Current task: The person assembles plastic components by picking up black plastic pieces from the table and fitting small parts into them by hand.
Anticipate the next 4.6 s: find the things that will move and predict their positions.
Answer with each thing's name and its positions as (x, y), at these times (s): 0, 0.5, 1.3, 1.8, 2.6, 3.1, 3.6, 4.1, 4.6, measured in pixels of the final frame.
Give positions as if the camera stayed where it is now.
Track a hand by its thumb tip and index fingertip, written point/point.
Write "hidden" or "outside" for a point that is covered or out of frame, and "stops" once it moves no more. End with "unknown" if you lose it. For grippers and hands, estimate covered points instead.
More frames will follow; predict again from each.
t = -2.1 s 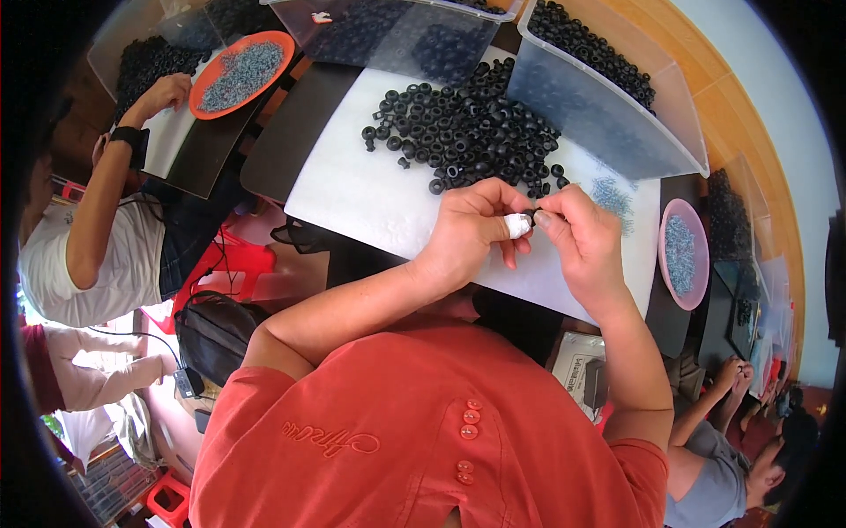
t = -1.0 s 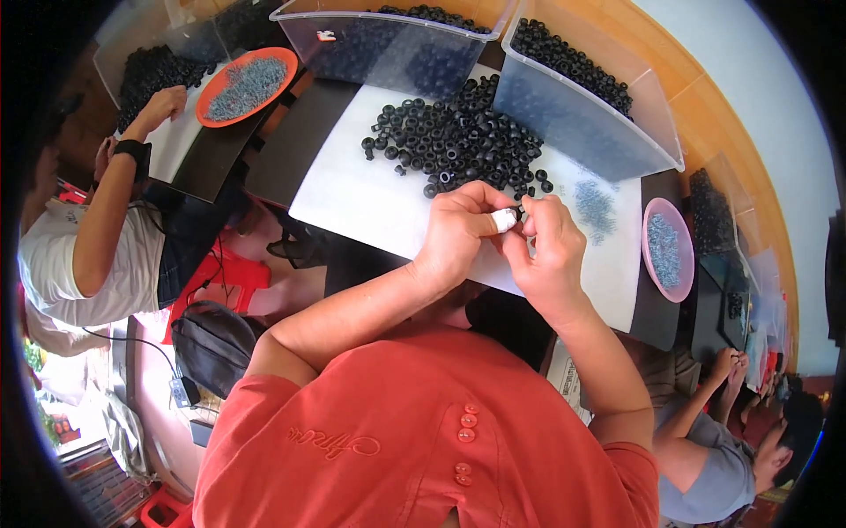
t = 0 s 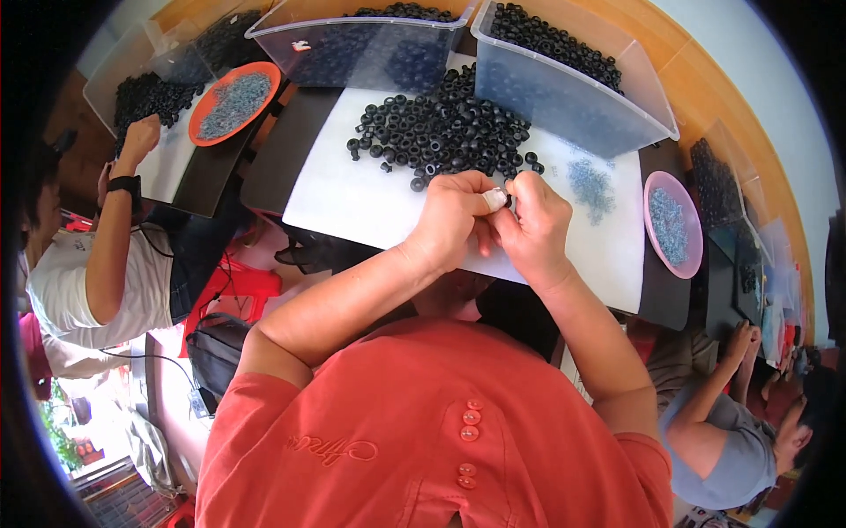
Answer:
black round plastic bead: (509, 201) (507, 199) (509, 223) (493, 230) (471, 239) (479, 227) (487, 214) (495, 202) (495, 202)
left hand: (499, 193)/(506, 202) (497, 191)/(503, 200) (469, 237)/(498, 213) (457, 231)/(473, 224) (460, 243)/(466, 231) (455, 250)/(460, 241) (458, 268)/(460, 257) (450, 244)/(463, 213) (471, 228)/(485, 207)
right hand: (502, 202)/(517, 201) (495, 201)/(513, 201) (497, 235)/(514, 225) (468, 233)/(481, 235) (479, 231)/(480, 232) (483, 239)/(483, 242) (482, 244)/(488, 241) (512, 218)/(511, 218) (558, 238)/(563, 233)

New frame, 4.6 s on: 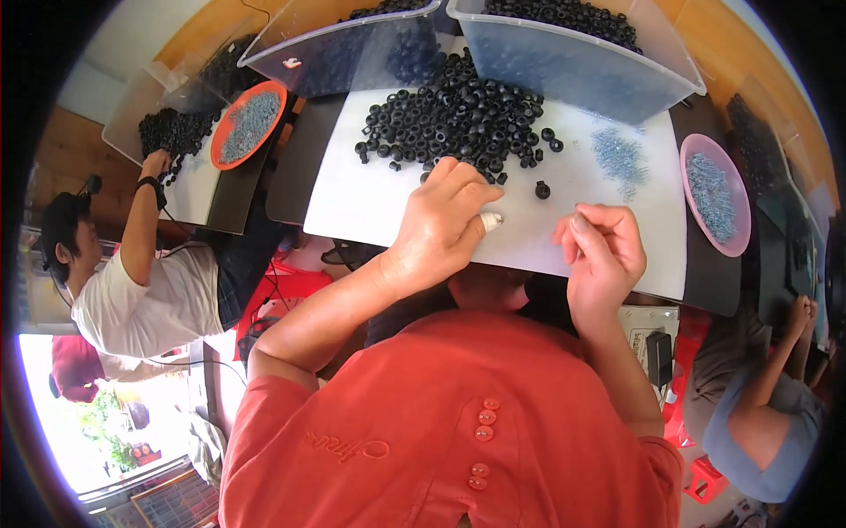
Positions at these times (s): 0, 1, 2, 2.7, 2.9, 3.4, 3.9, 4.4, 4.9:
black round plastic bead: (556, 145) (556, 145) (552, 145) (534, 176) (516, 189) (509, 197) (514, 210) (513, 200) (509, 197)
left hand: (486, 218)/(496, 195) outside (515, 223)/(510, 223) (505, 216)/(504, 207) (503, 204)/(506, 191) stops
right hand: (581, 221)/(585, 215) (551, 236)/(557, 231) (562, 144)/(564, 141) (542, 186)/(542, 172) (524, 199)/(523, 183) (527, 210)/(517, 190) (522, 220)/(521, 204) (618, 164)/(620, 154) (577, 146)/(581, 143)

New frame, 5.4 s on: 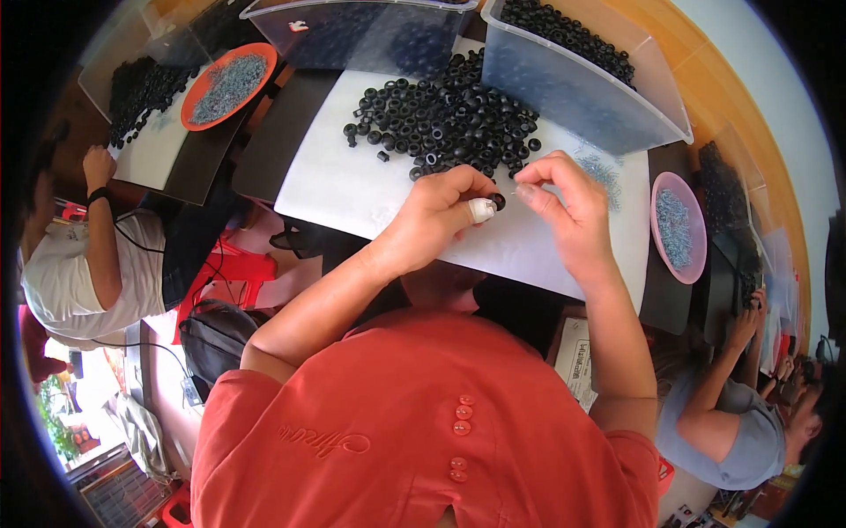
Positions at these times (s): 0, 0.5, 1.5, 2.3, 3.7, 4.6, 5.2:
small black plastic plunger: hidden hidden hidden hidden (514, 176) (501, 189) (498, 189)
tiny metal spring: (516, 183) (493, 197) hidden hidden hidden hidden hidden
right hand: (523, 191)/(532, 183) (500, 204)/(504, 196) (505, 224)/(500, 198) (498, 219)/(509, 206) (522, 182)/(520, 176) (506, 190)/(501, 179) (505, 190)/(500, 179)

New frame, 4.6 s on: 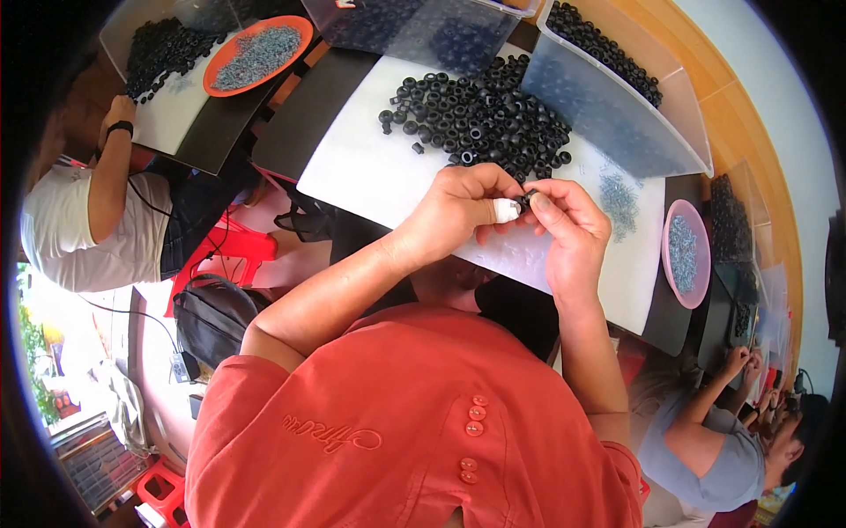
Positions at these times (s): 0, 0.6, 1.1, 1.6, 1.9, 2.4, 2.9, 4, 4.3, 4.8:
right hand: (537, 198)/(531, 186) (535, 197)/(531, 187) (537, 196)/(537, 189) (542, 195)/(544, 187) (536, 198)/(535, 190) (535, 200)/(537, 197) (530, 206)/(532, 201) (533, 216)/(536, 208) (519, 223)/(529, 206) (518, 215)/(527, 202)

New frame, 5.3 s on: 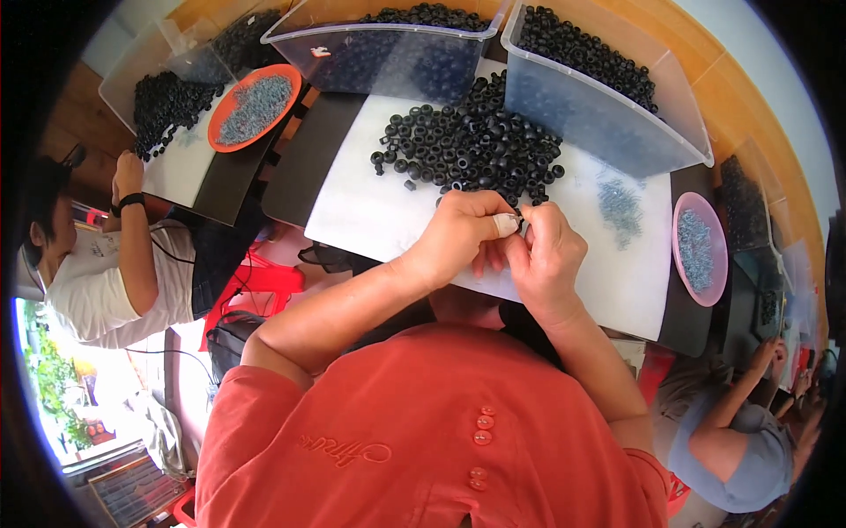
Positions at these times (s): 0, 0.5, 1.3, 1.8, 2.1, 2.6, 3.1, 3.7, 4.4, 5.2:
black round plastic bead: (520, 223) (526, 226) (520, 234) (509, 236) hidden hidden hidden hidden hidden hidden
small black plastic plunger: (525, 227) hidden hidden hidden hidden hidden hidden (573, 220) stops
left hand: (516, 221)/(517, 232) (516, 219)/(515, 232) (510, 224)/(521, 247) (496, 224)/(512, 246) (468, 248)/(471, 231) (480, 252)/(484, 232) (482, 262)/(490, 255) (480, 256)/(495, 249) (519, 232)/(531, 229) (504, 217)/(506, 213)
right hand: (512, 228)/(524, 216) (513, 228)/(526, 219) (503, 238)/(527, 238) (497, 239)/(525, 239) (498, 244)/(526, 247) (523, 200)/(542, 215) (545, 221)/(557, 223) (576, 223)/(583, 217) (598, 221)/(603, 221) (565, 169)/(563, 157)

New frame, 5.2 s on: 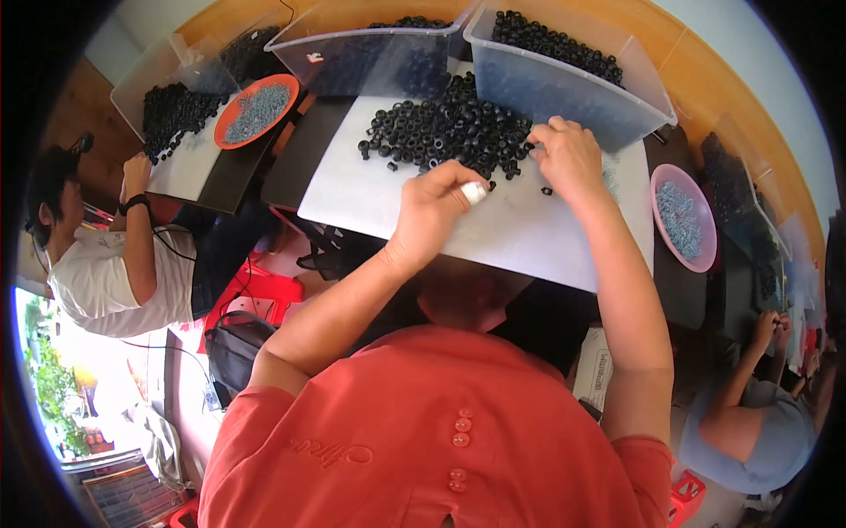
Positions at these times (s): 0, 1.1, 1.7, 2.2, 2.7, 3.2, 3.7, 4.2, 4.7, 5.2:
black round plastic bead: (537, 145) (534, 146) (525, 159) (520, 164) (506, 139) (511, 145) (523, 164) (518, 163) stops
left hand: (479, 191)/(481, 189) (514, 139)/(520, 143) (518, 157)/(521, 159) (510, 162)/(516, 162) (498, 141)/(505, 140) (502, 147)/(513, 141) (514, 167)/(522, 164) (515, 168)/(517, 166) (513, 163)/(519, 165) (509, 161)/(515, 159)
right hand: (539, 152)/(535, 141) (531, 159)/(545, 143) (529, 167)/(532, 151) (520, 175)/(528, 157) (555, 154)/(561, 144) (549, 194)/(547, 187) (550, 183)/(556, 178) (526, 167)/(533, 158) (554, 178)/(555, 166) (550, 204)/(546, 195)

